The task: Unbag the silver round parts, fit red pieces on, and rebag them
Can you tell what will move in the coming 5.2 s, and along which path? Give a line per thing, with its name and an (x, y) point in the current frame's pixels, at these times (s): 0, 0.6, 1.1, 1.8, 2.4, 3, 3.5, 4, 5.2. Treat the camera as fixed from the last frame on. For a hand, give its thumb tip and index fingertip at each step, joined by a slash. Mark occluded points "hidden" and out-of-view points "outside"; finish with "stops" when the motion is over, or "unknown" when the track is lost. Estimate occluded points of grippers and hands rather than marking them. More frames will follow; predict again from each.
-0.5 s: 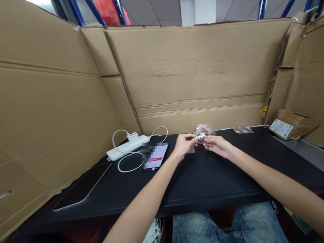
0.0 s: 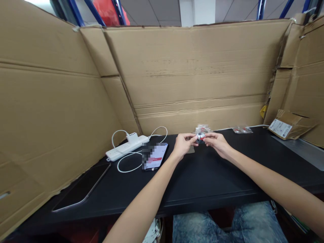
left hand: (201, 137)/(199, 137) (201, 138)/(201, 139) (202, 139)/(201, 140) (203, 139)/(202, 140) (203, 139)/(203, 140) (201, 137)/(205, 141) (199, 135)/(206, 138) (200, 133)/(206, 143) (201, 134)/(204, 147)
right hand: (203, 140)/(203, 137) (204, 141)/(205, 139) (204, 141)/(203, 135) (203, 139)/(204, 137) (204, 140)/(205, 137) (204, 140)/(208, 137) (206, 138)/(210, 135) (205, 140)/(208, 137) (203, 145)/(206, 141)

